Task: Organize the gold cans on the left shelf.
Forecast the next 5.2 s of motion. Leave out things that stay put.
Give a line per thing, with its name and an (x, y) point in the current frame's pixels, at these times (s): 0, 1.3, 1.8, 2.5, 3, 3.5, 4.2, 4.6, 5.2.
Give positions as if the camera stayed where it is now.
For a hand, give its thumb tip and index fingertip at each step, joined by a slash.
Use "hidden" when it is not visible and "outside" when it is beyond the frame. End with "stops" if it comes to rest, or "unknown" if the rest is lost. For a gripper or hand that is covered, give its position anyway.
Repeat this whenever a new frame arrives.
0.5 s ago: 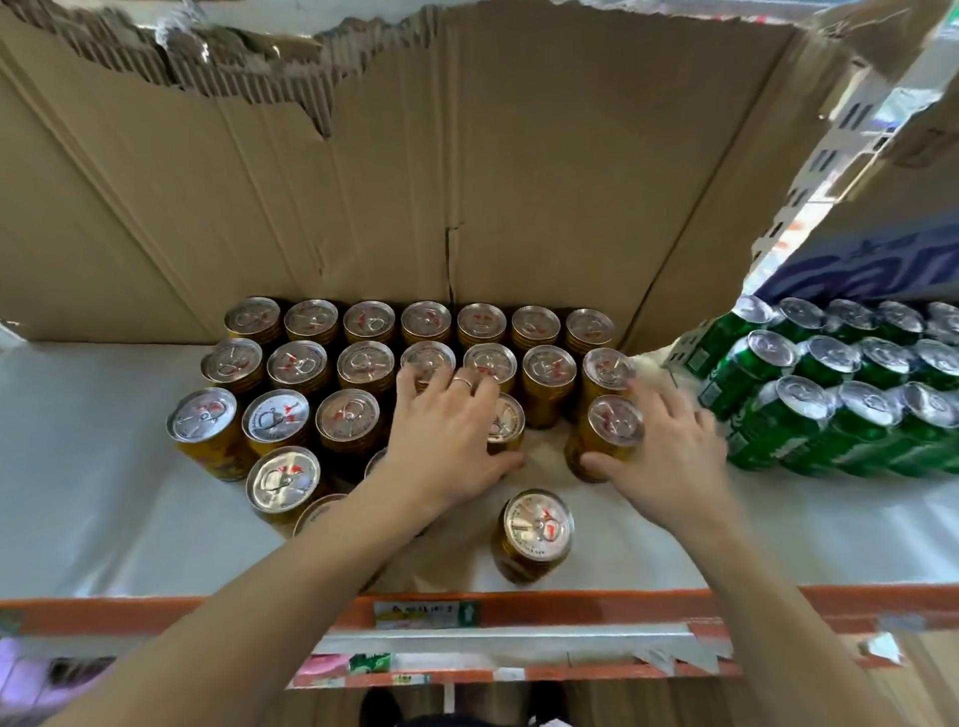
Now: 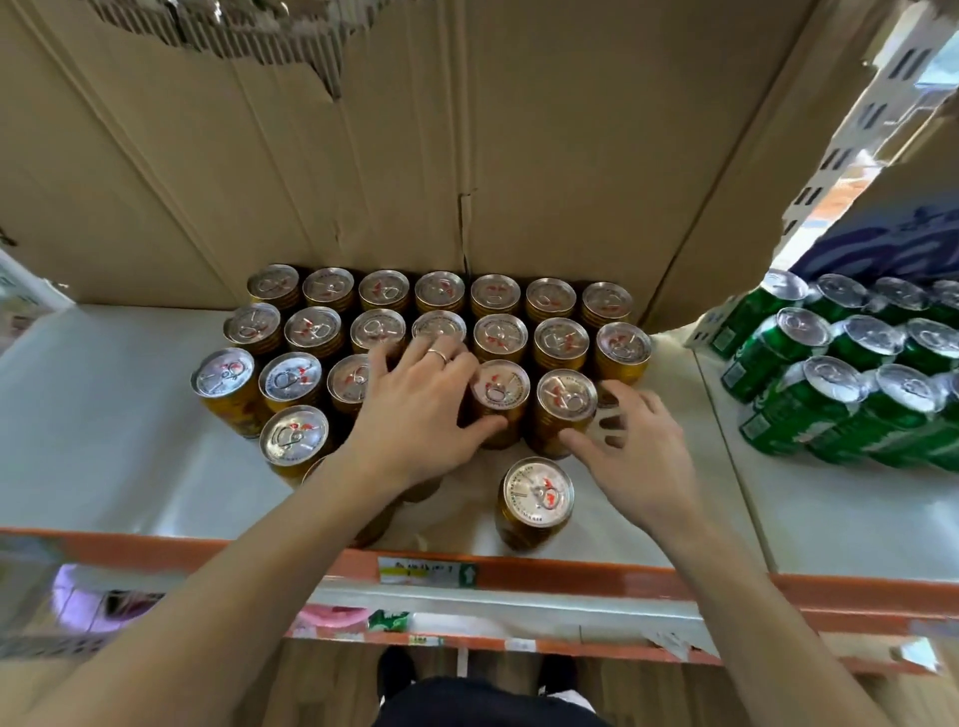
gold can: (298, 444) (189, 467) (198, 446) stops
gold can: (342, 498) (316, 488) (267, 449) stops
gold can: hidden hidden (383, 451) (327, 448) stops
gold can: (533, 502) (533, 502) (533, 502) (509, 482) (492, 469) (414, 454) (414, 451) stops
gold can: (620, 354) (620, 354) (620, 354) (620, 354) (620, 354) (621, 355) (622, 360) (605, 495) (483, 456)
left hand: (510, 417)/(476, 372) (194, 496)/(198, 426) (243, 482)/(207, 409) (333, 506)/(302, 432) (490, 519)/(500, 438) (423, 495)/(412, 430) (419, 490)/(409, 428) (416, 487)/(406, 428) (451, 494)/(417, 422)
right hand: (562, 430)/(597, 379) (310, 537)/(336, 453) (360, 481)/(406, 397) (417, 501)/(450, 421) (504, 510)/(498, 430) (605, 379)/(661, 324) (616, 382)/(649, 344) (607, 541)/(633, 475) (532, 475)/(551, 436)

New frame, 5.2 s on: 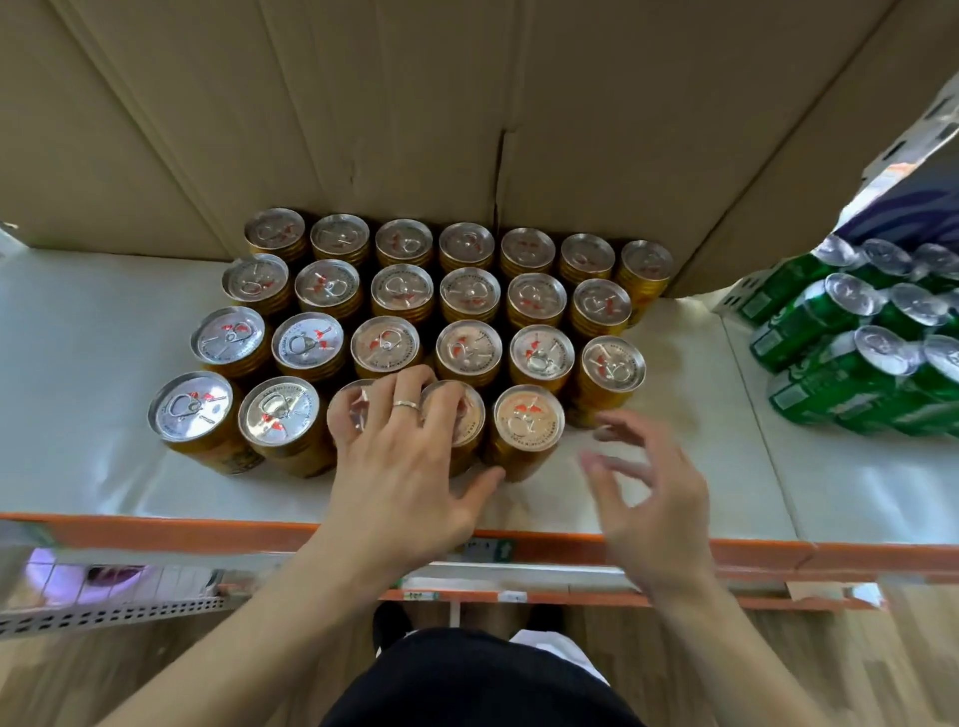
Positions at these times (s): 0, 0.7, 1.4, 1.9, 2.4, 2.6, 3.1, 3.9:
gold can: (643, 273) (659, 295) (597, 436) stops
left hand: (495, 474)/(452, 395) (522, 458)/(475, 400) (521, 456)/(479, 384) (187, 324)/(253, 340) (228, 235)/(281, 255) (226, 234)/(287, 257) (326, 486)/(272, 385) (379, 471)/(323, 406)
right hand: (580, 453)/(601, 412) (643, 309)/(686, 261) (576, 470)/(618, 407) (636, 353)/(610, 322) (634, 259)/(611, 262) (635, 262)/(602, 259) (483, 503)/(573, 389) (497, 472)/(639, 418)

